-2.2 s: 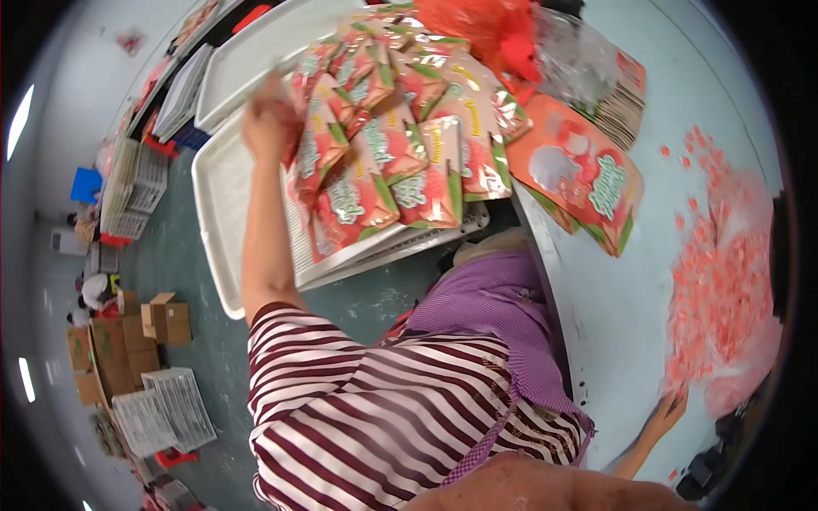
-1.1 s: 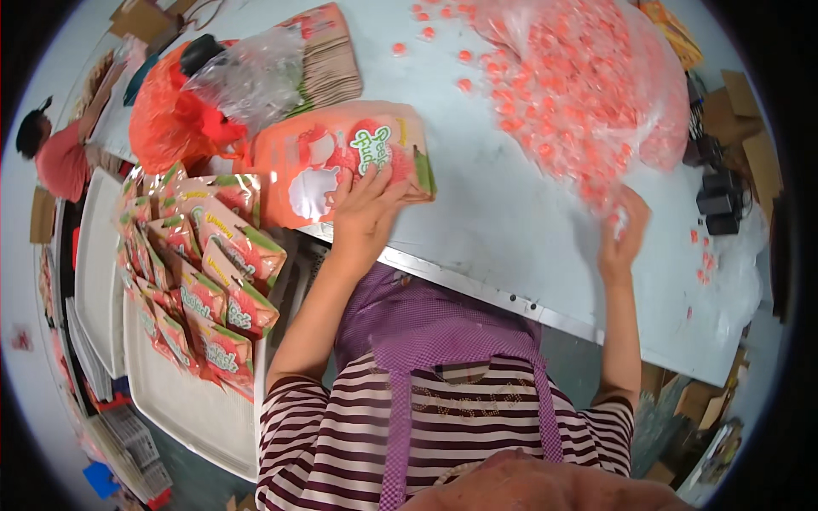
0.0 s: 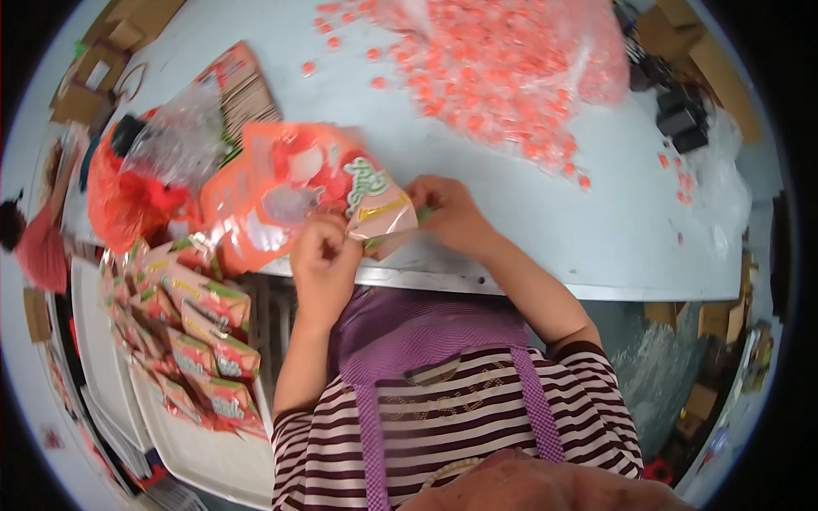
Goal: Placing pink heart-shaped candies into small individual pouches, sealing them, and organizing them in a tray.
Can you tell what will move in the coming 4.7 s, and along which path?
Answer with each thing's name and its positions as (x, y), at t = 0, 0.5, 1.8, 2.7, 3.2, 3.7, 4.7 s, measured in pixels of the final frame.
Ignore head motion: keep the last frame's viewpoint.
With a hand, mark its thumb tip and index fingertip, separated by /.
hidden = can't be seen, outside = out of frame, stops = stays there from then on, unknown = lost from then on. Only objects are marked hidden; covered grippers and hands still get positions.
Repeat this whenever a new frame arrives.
pink printed candy pouch: (335, 187) (361, 210) (333, 205) (326, 208) (336, 210) stops
handful of wrapped pink candies: hidden hidden hidden hidden hidden (540, 164) (543, 189)
left hand: (361, 237)/(356, 235) (397, 257)/(389, 236) (366, 221)/(361, 218) (359, 223)/(352, 222) (377, 220)/(368, 221) stops
right hand: (394, 215)/(407, 214) (457, 212)/(467, 203) (469, 375)/(479, 380) (688, 352)/(684, 341) (696, 386)/(694, 393) (553, 212)/(553, 196) (552, 191)/(556, 176)

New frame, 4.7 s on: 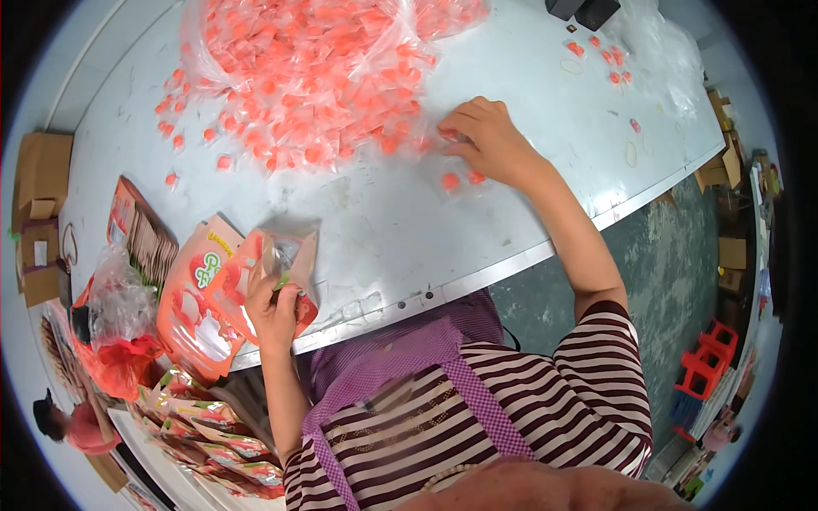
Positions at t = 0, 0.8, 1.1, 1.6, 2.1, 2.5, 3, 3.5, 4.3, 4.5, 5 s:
handful of wrapped pink candies: (445, 156) (443, 174) (427, 172) (402, 199) (434, 200) stops
right hand: (452, 155)/(449, 136) (440, 179)/(439, 143) (420, 184)/(407, 148) (406, 222)/(386, 198) (418, 124)/(417, 105) (424, 134)/(416, 117) (426, 132)/(427, 110) (442, 156)/(438, 137) (449, 158)/(428, 150) (426, 145)/(406, 127) (404, 135)/(401, 118)

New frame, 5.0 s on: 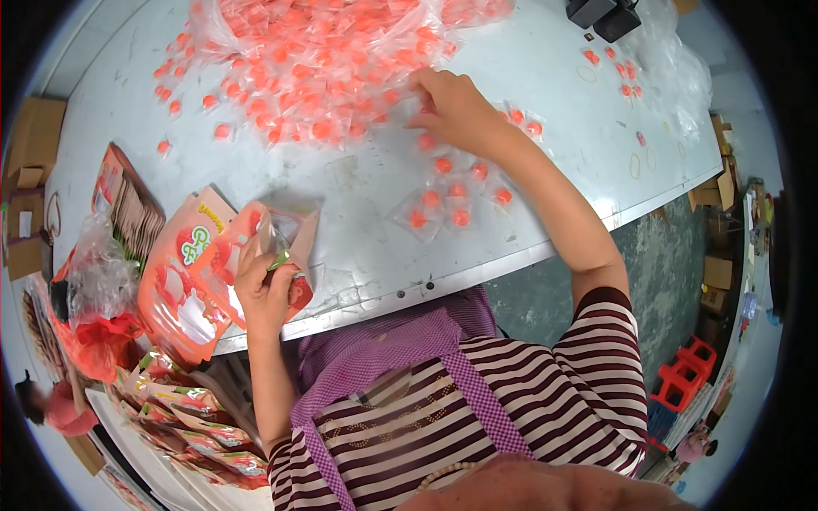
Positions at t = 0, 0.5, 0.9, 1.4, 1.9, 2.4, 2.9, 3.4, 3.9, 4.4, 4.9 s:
pink printed candy pouch: (256, 258) (256, 259) (256, 259) (257, 258) (294, 251) (321, 241) (317, 246) (314, 244) (313, 243) (311, 244) (305, 246)
handful of wrapped pink candies: (444, 188) (444, 188) (444, 188) (425, 180) (436, 178) (406, 175) (385, 218) (394, 212) (383, 227) (392, 228) (382, 236)
left hand: (288, 263)/(278, 265) (286, 261)/(279, 266) (289, 263)/(279, 266) (300, 267)/(284, 253) (349, 260)/(343, 251) (385, 251)/(381, 242) (383, 240)/(378, 229) (382, 241)/(391, 233) (387, 247)/(382, 238) (381, 246)/(381, 235) (367, 241)/(371, 237)
right hand: (415, 120)/(413, 102) (404, 111)/(397, 96) (434, 133)/(429, 118) (416, 210)/(404, 170) (428, 184)/(424, 171) (386, 149)/(399, 129) (392, 207)/(385, 191) (392, 208)/(387, 188) (386, 222)/(382, 216) (397, 215)/(388, 207) (400, 262)/(380, 223)

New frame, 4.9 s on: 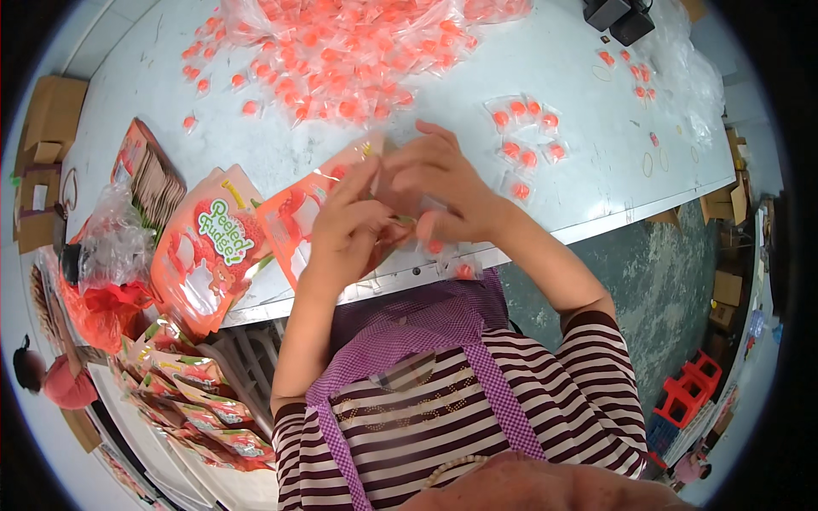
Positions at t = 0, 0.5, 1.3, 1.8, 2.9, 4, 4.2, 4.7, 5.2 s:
pink printed candy pouch: (325, 217) (332, 214) (350, 221) (348, 214) (360, 219) (351, 224) stops
handful of wrapped pink candies: (403, 204) (380, 183) hidden hidden hidden hidden hidden hidden hidden
handful of wrapped pink candies: (527, 129) (527, 129) (527, 129) (527, 129) (502, 138) (437, 171) (431, 185) (428, 195) (418, 198)
left hand: (386, 216)/(390, 213) (374, 209)/(377, 210) (412, 236)/(424, 233) (403, 221)/(414, 220) (413, 226)/(417, 227) (419, 225)/(416, 215) (417, 221)/(413, 213) (411, 221)/(408, 215) (413, 229)/(408, 221)
right hand: (418, 230)/(400, 197) (432, 291)/(411, 238) (429, 197)/(443, 191) (439, 204)/(428, 167) (478, 174)/(490, 126) (463, 140)/(446, 143) (450, 167)/(434, 166) (442, 182)/(432, 178) (424, 219)/(406, 205)

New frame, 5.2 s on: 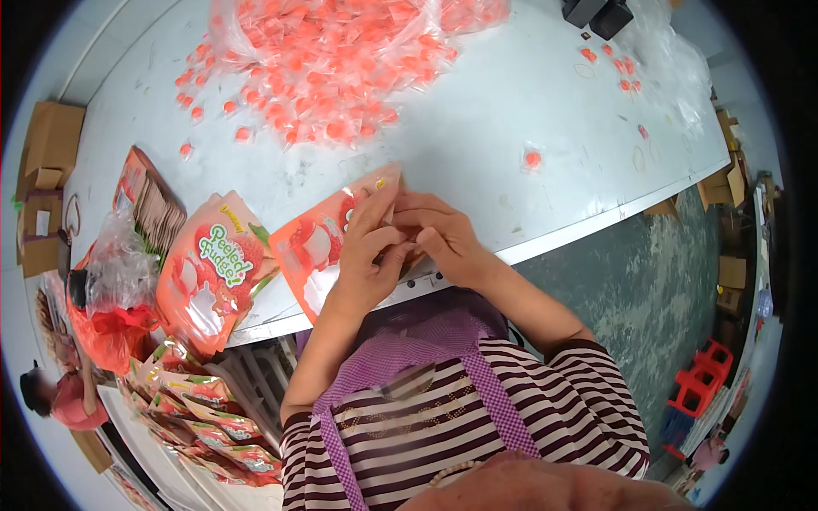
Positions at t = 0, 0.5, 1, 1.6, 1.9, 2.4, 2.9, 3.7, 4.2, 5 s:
pink printed candy pouch: (340, 240) (347, 251) (349, 237) (343, 236) (356, 257) (356, 269) (336, 264) (313, 302) (329, 309) (329, 322)
handful of wrapped pink candies: (408, 213) (397, 218) (384, 223) hidden hidden hidden hidden hidden hidden hidden
single wrapped pink candy: (532, 160) (532, 160) (472, 189) (381, 235) hidden hidden hidden hidden hidden hidden
left hand: (406, 243)/(400, 235) (403, 254)/(401, 253) (378, 256)/(383, 261) (365, 258)/(364, 272) (401, 293)/(405, 290) (357, 322)/(349, 323) (309, 321)/(279, 280) (297, 316)/(274, 306) (336, 334)/(313, 321) (359, 352)/(341, 334)
right hand: (413, 233)/(396, 220) (401, 277)/(386, 260) (511, 179)/(516, 144) (401, 277)/(387, 243) (391, 298)/(376, 278) (428, 276)/(414, 237) (373, 242)/(381, 223) (354, 262)/(355, 222) (377, 282)/(365, 281) (378, 316)/(368, 309)

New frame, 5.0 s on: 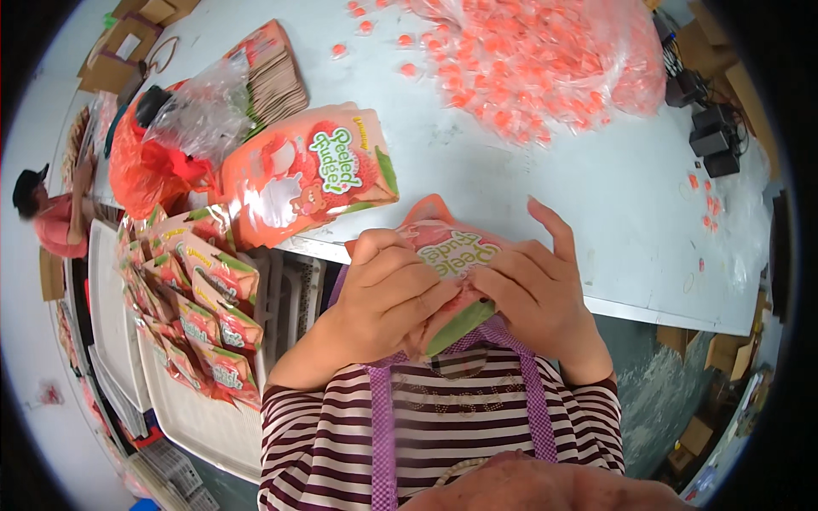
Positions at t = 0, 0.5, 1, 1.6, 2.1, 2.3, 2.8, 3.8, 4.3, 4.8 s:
pink printed candy pouch: (441, 271) (428, 275) (419, 285) (418, 292) (101, 363) (124, 369) (176, 367) (172, 347) (165, 340) (136, 336)
pink printed candy pouch: (307, 172) (307, 172) (307, 172) (307, 172) (307, 172) (307, 172) (307, 172) (307, 172) (307, 172) (333, 167)
left hand: (448, 312)/(455, 286) (437, 320)/(442, 296) (434, 314)/(432, 295) (390, 328)/(377, 265) (116, 378)/(104, 372) (133, 366)/(121, 369) (163, 361)/(156, 357) (160, 349)/(158, 340) (172, 353)/(168, 351) (148, 360)/(138, 351)
right hand: (485, 288)/(487, 276) (479, 290)/(476, 281) (479, 285)/(475, 276) (485, 258)/(482, 256) (480, 194)/(470, 171) (454, 190)/(446, 173) (442, 168)/(436, 148) (460, 165)/(455, 143) (440, 164)/(438, 135) (390, 167)/(407, 98)

